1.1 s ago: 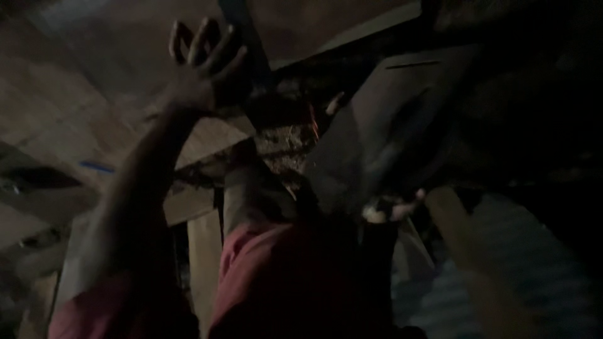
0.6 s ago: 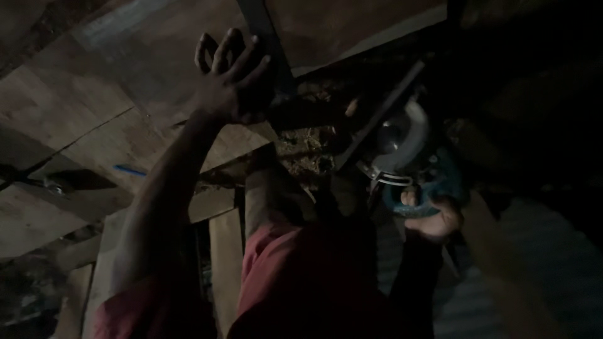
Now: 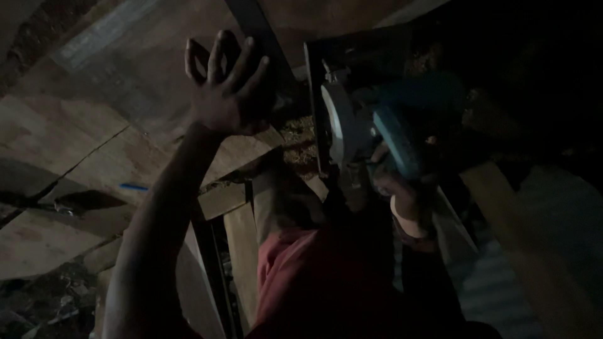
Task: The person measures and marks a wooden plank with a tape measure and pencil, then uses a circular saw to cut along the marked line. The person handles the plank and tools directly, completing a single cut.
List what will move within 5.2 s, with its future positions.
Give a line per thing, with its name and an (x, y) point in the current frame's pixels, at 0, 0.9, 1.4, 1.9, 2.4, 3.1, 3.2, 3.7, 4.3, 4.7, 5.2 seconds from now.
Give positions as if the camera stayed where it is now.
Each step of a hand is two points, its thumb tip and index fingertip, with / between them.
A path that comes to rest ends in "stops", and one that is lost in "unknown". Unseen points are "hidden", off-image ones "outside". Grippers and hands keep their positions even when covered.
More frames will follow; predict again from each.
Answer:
teal circular saw: (382, 118) (386, 108) (385, 104) (381, 107) (371, 97) (369, 89) (370, 85) (364, 70) (353, 54) (344, 38) outside
right hand: (381, 172)/(377, 165) (375, 158)/(377, 155) (382, 149)/(372, 149) (374, 152)/(374, 146) (366, 146)/(368, 137) (364, 136)/(368, 130) (361, 132)/(367, 126) (358, 120)/(366, 112) (350, 105)/(364, 103) (342, 88)/(353, 90) (328, 56)/(337, 55)

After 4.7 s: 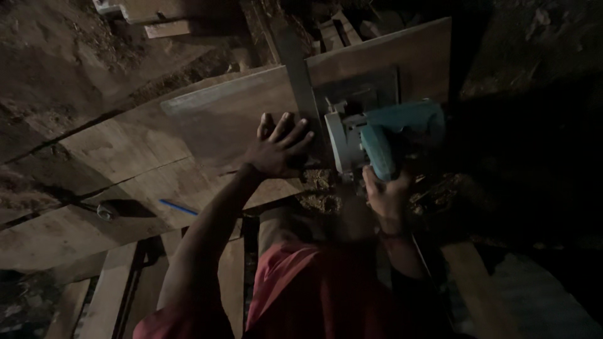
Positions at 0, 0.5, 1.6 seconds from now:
teal circular saw: (377, 133) (376, 105) (389, 67)
right hand: (367, 167)/(374, 171) (365, 143)/(371, 143) (414, 48)/(416, 30)

